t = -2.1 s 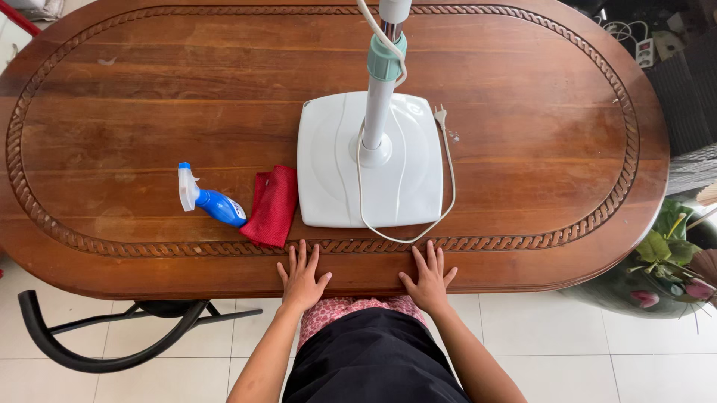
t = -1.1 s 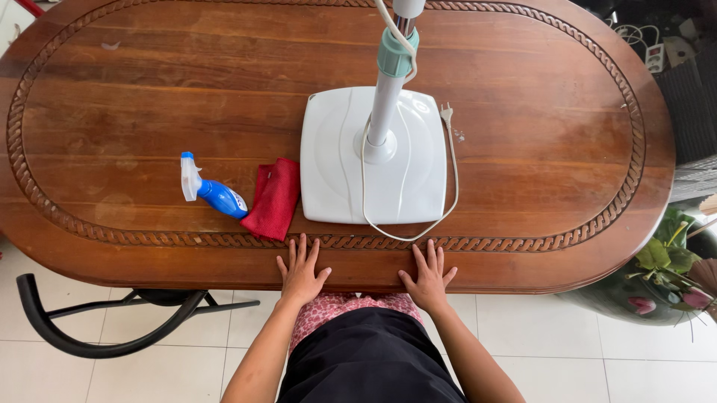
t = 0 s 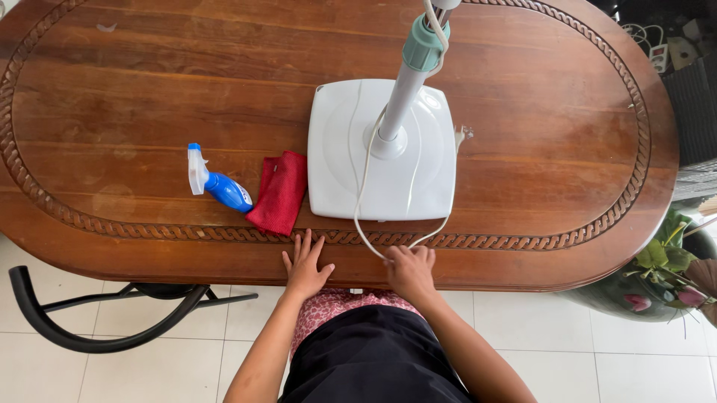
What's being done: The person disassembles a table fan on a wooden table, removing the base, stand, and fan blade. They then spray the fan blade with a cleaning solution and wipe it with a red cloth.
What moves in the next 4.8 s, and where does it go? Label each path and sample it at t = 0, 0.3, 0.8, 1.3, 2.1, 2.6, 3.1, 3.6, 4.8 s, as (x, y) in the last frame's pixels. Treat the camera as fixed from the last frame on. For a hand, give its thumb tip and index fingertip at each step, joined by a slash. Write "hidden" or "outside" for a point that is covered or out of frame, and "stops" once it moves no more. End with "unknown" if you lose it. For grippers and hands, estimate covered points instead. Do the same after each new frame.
white power cord with plug: (379, 254) (337, 266) (359, 221) (398, 227) (262, 98) (312, 100) (436, 116) (401, 198) (318, 264)
left hand: (333, 267)/(322, 236) (335, 282)/(330, 243) (349, 276)/(350, 275) (322, 256)/(326, 257) (278, 53)/(283, 54) (397, 39)/(402, 44) (317, 123)/(320, 119) (355, 207)/(351, 180) (345, 288)/(336, 286)
right hand: (387, 260)/(388, 258) (342, 279)/(342, 279) (357, 267)/(349, 262) (388, 259)/(379, 233) (456, 137)/(458, 119) (438, 90)/(433, 79) (492, 202)/(486, 197) (370, 314)/(355, 297) outside/(708, 304)

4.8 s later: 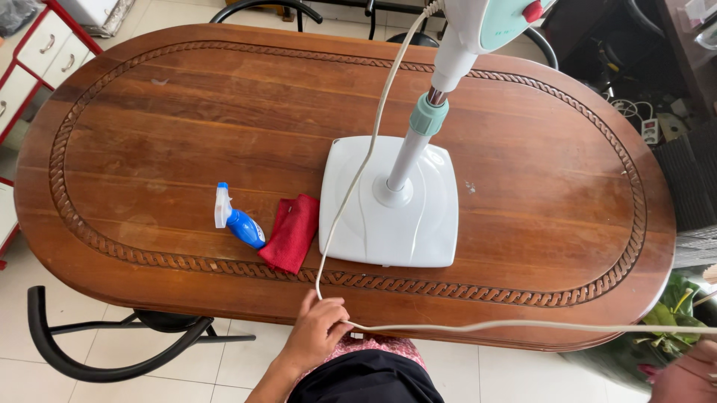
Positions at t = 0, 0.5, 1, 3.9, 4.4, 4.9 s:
white fan pole with mint collar: (417, 141) (417, 141) (417, 141) (451, 133) (445, 138) (454, 191)
white power cord with plug: (325, 300) (316, 230) (345, 253) hidden hidden hidden
left hand: (349, 325)/(341, 323) (278, 282)/(292, 287) (331, 276)/(347, 266) unknown
right hand: (716, 368)/(704, 352) (466, 309)/(457, 290) (350, 316)/(339, 307) (428, 137)/(432, 132) (422, 170)/(430, 157) (449, 226)/(454, 219)

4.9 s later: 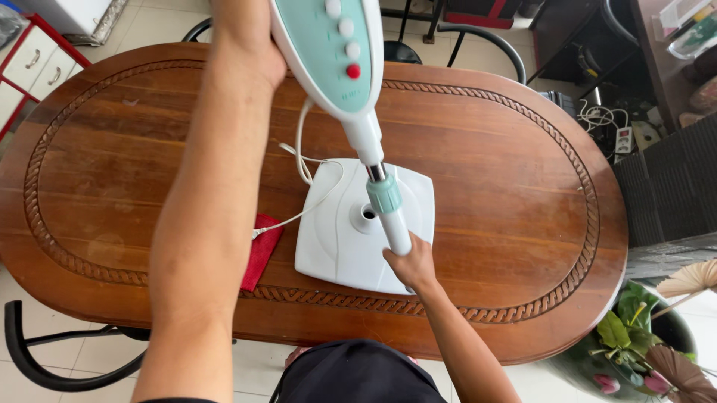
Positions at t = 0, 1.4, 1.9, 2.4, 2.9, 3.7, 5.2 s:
white and mint fan head with control panel: hidden (250, 130) (246, 138) (242, 126) (243, 129) (250, 128) (238, 144)
white fan pole with mint collar: (390, 218) (426, 265) (411, 288) (417, 293) (413, 301) (414, 304) (406, 289)
white square fan base: (363, 226) (363, 226) (363, 226) (363, 226) (365, 220) (407, 212) (449, 216)
right hand: (387, 251)/(395, 243) (441, 288)/(448, 283) (426, 316)/(432, 307) (424, 310)/(427, 310) (424, 263)/(427, 266) (470, 219)/(471, 224) (405, 313)/(415, 297)

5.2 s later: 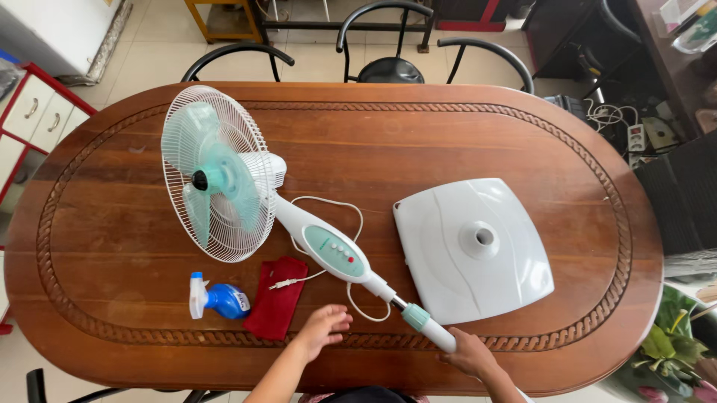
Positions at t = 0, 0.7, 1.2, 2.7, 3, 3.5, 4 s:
white and mint fan head with control panel: (249, 190) (238, 184) (209, 158) (202, 161) (203, 164) (247, 150) (250, 150)
white fan pole with mint collar: (437, 334) (412, 344) (370, 312) (374, 325) (378, 335) (383, 347) (381, 350)
left hand: (343, 314)/(347, 310) (313, 247)/(309, 244) (272, 217)/(279, 220) (264, 216)/(268, 218) (270, 220)/(274, 220) (296, 212)/(298, 213) (293, 210)/(294, 210)
right hand: (438, 360)/(445, 339) (416, 373)/(417, 349) (375, 335)/(380, 320) (379, 350)/(380, 334) (388, 365)/(387, 351) (388, 380)/(386, 369) (383, 381)/(381, 373)

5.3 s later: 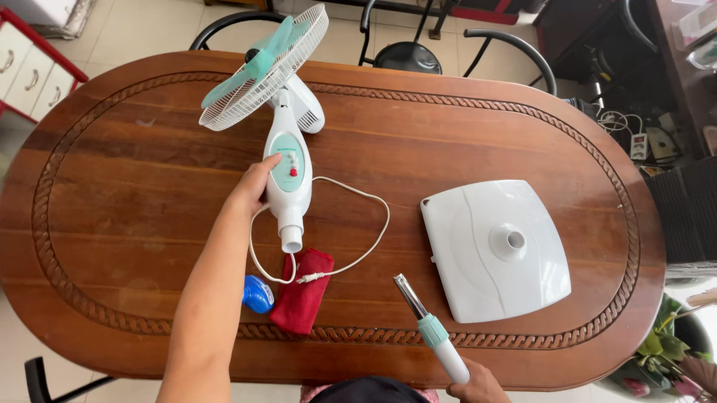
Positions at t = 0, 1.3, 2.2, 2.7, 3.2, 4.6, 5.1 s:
white and mint fan head with control panel: (280, 112) (244, 121) stops
white fan pole with mint collar: (444, 349) (411, 337) (409, 330) (426, 312) (457, 274) (408, 275) (411, 270)
left hand: (282, 157)/(292, 164) (202, 207)/(206, 203) (156, 274)/(156, 274) (304, 346)/(302, 346) (462, 361)/(446, 331) (420, 338)/(411, 328) (425, 334)/(415, 323)
right hand: (454, 392)/(452, 361) (422, 365)/(421, 343) (414, 359)/(417, 338) (417, 325)/(425, 310) (447, 265)/(449, 259) (498, 254)/(513, 258) (505, 249)/(514, 261)

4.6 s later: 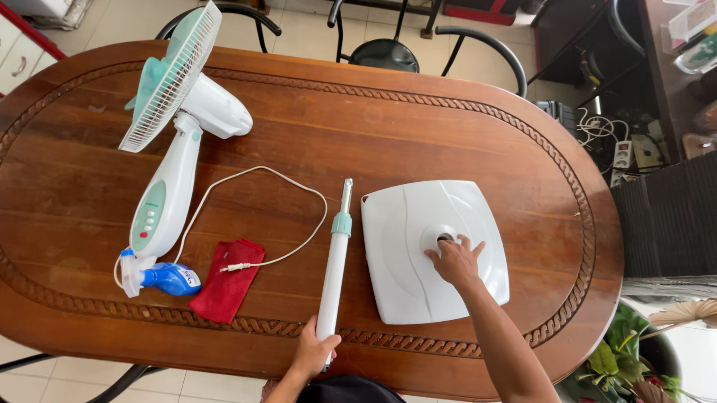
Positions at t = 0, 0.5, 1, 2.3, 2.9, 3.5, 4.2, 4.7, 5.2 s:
white fan pole with mint collar: (335, 272) (336, 267) (344, 269) (348, 290) (309, 284) (272, 329) (268, 310) (273, 305) (290, 280)
white square fan base: (435, 250) (442, 248) (457, 254) stops
left hand: (338, 335)/(334, 324) (340, 331)/(336, 319) (342, 333)/(338, 318) (334, 383)/(332, 337) (283, 353)/(288, 318) (262, 307)/(263, 293) (252, 271)/(253, 266) (270, 294)/(275, 281) (265, 352)/(271, 329)
right hand: (427, 253)/(442, 258) (436, 248)/(446, 261) (454, 252)/(464, 257) (321, 345)/(332, 332) (298, 326)/(312, 315) (288, 385)/(302, 358) outside/(311, 385) (289, 393)/(295, 358) (297, 340)/(306, 320)

